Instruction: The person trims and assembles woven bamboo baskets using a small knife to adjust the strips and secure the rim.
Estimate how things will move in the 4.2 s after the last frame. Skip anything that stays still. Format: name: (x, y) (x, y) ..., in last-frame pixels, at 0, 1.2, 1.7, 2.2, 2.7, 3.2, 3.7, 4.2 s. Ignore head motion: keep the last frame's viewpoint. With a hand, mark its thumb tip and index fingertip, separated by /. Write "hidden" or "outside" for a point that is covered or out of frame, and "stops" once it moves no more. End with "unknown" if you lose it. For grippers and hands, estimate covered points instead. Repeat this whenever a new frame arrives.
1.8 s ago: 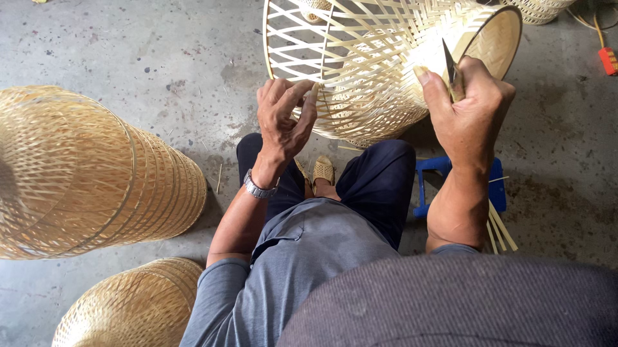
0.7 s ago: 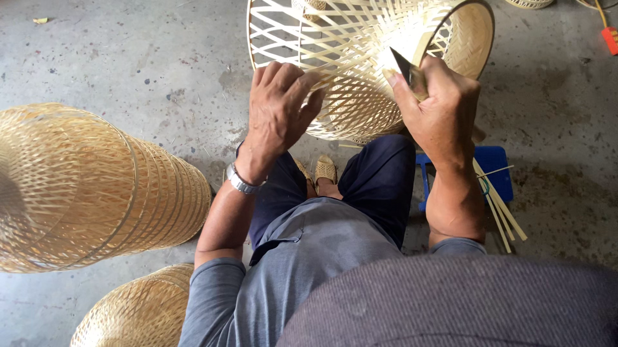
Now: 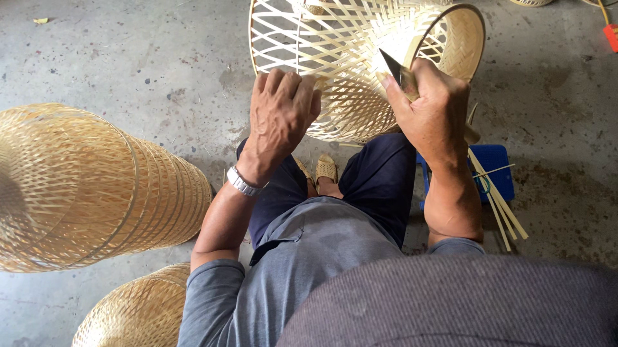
open-weave bamboo basket: (355, 53) (343, 63) (334, 62) (325, 63) (320, 61) (320, 57) (325, 60) (316, 58)
wooden-handled knife: (406, 79) (385, 93) (389, 85) (381, 92) (376, 94) (374, 96) (362, 97) (348, 98)
left hand: (317, 90)/(311, 81) (308, 103)/(300, 111) (301, 101)/(299, 85) (296, 108)/(292, 90) (297, 114)/(314, 90) (295, 110)/(305, 85) (299, 113)/(304, 89) (296, 99)/(291, 74)
right hand: (385, 75)/(406, 85) (373, 89)/(385, 98) (368, 84)/(391, 98) (360, 88)/(379, 102) (356, 90)/(376, 98) (353, 91)/(371, 94) (347, 90)/(367, 98) (333, 92)/(349, 93)

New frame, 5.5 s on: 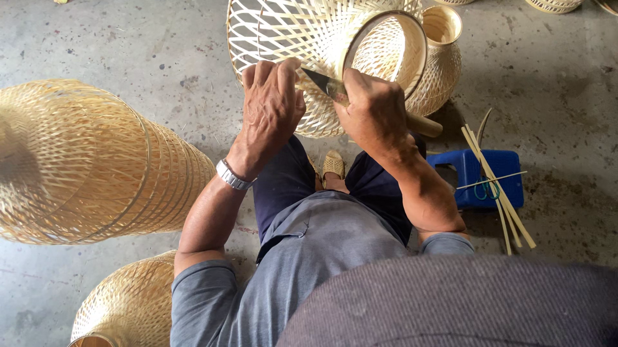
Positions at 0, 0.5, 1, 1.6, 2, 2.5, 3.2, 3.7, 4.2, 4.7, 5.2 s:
open-weave bamboo basket: (319, 48) (316, 47) (313, 47) (311, 53) (307, 61) (311, 76) (319, 110) (324, 111) (320, 107) (317, 112) (317, 111)
wooden-handled knife: (340, 93) (335, 91) (347, 85) (371, 79) (395, 80) (422, 85) (412, 121) (407, 151) (374, 135) (369, 139) (367, 141)
left hand: (294, 94)/(296, 61) (291, 88)/(293, 72) (299, 89)/(299, 72) (272, 93)/(270, 76) (223, 96)/(198, 76) (208, 111)/(237, 87) (246, 142)/(286, 122) (255, 146)/(299, 117) (256, 146)/(294, 117) (254, 153)/(297, 117) (256, 165)/(297, 118)
right hand: (336, 90)/(346, 89) (333, 90)/(343, 88) (337, 76)/(349, 87) (351, 73)/(365, 89) (364, 76)/(374, 87) (386, 85)/(388, 76) (384, 122)/(385, 113) (378, 135)/(378, 130) (335, 131)/(334, 123) (328, 141)/(332, 129) (335, 140)/(336, 134)

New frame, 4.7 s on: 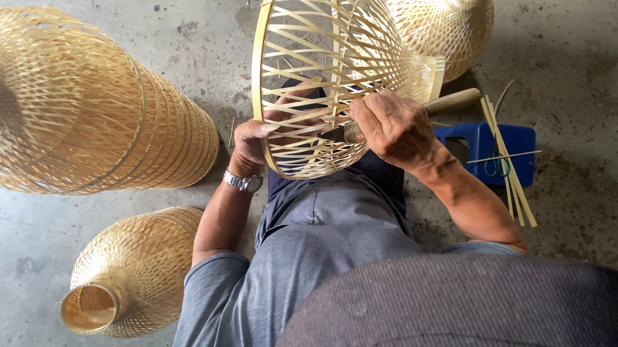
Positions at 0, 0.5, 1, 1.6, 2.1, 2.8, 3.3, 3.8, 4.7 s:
wooden-handled knife: (396, 118) (394, 119) (371, 136) (371, 139) (370, 137) (373, 135) (398, 108) (398, 107) (384, 120)
left hand: (267, 127)/(315, 86) (268, 141)/(316, 87) (268, 135)/(313, 83) (268, 133)/(312, 80) (272, 133)/(310, 82) (278, 136)/(307, 81) (279, 140)/(310, 84) (283, 143)/(316, 90) (273, 136)/(325, 116)
right hand: (348, 116)/(356, 103) (357, 116)/(360, 110) (347, 145)/(346, 121) (353, 144)/(343, 125) (358, 143)/(344, 126) (364, 122)/(345, 113) (347, 122)/(333, 106) (349, 120)/(352, 114) (369, 123)/(358, 107)

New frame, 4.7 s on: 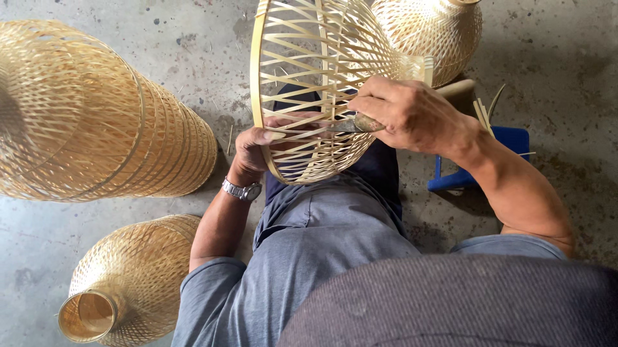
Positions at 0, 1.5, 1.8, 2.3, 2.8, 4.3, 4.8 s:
open-weave bamboo basket: (333, 82) (337, 86) (336, 86) (336, 86) (320, 90) (374, 40) (349, 37)
wooden-handled knife: (377, 120) (374, 121) (373, 122) (375, 127) (443, 80) hidden hidden
left hand: (270, 136)/(320, 117) (270, 144)/(319, 128) (269, 143)/(319, 126) (268, 144)/(317, 123) (247, 135)/(299, 120) (314, 75)/(312, 65) (255, 63)/(276, 59)
right hand: (362, 123)/(352, 108) (361, 124)/(358, 112) (359, 121)/(358, 112) (354, 121)/(359, 113) (433, 84)/(437, 102) unknown

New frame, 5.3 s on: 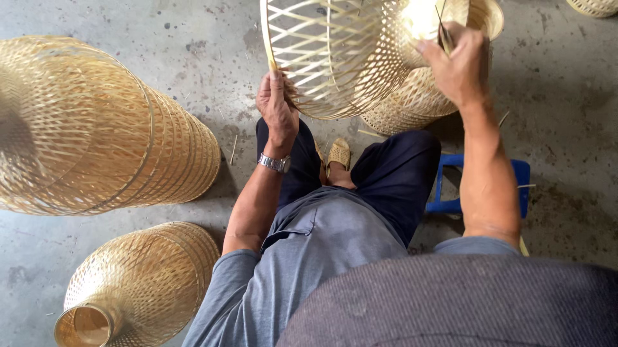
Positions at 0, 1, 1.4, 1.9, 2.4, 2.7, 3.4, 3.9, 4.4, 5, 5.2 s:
open-weave bamboo basket: (352, 43) (343, 66) (339, 67) (344, 54) (358, 43) (351, 41) (348, 41) (341, 42) (342, 30) (362, 41) (360, 41)
wooden-handled knife: (445, 37) (432, 76) (429, 77) (425, 90) (441, 72) (451, 8) (446, 3) outside (444, 45) (449, 67) (451, 72)
left hand: (274, 74)/(283, 72) (264, 70)/(313, 59) (259, 72)/(309, 58) (252, 63)/(286, 54) (268, 62)/(278, 55) (290, 83)/(298, 76) (296, 87)/(301, 79) (290, 83)/(293, 76) (272, 75)/(276, 67) (271, 45)/(274, 30) (272, 45)/(271, 29)
right hand: (424, 38)/(432, 52) (412, 74)/(429, 91) (408, 74)/(424, 90) (403, 89)/(426, 99) (423, 62)/(438, 84) (433, 19)/(446, 36) unknown

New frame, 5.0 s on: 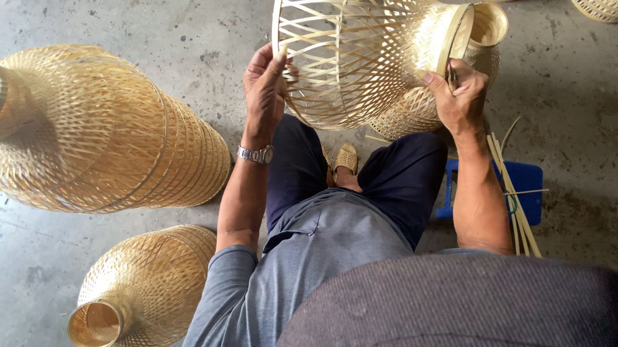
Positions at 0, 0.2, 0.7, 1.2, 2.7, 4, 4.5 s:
open-weave bamboo basket: (365, 53) (363, 54) (373, 49) (379, 53) (375, 57) (371, 71) (371, 75)
wooden-handled knife: (451, 77) (453, 82) (393, 106) (378, 92) (444, 120) (437, 134) (437, 136)
left hand: (278, 57)/(282, 44) (279, 58)/(279, 43) (298, 61)/(292, 35) (306, 71)/(302, 45) (283, 65)/(288, 47) (300, 78)/(295, 63) (301, 79)/(296, 59)
right hand: (426, 71)/(439, 88) (427, 77)/(442, 94) (370, 98)/(383, 76) (351, 93)/(363, 72) (420, 110)/(423, 108) (411, 125)/(415, 124) (412, 127)/(415, 124)

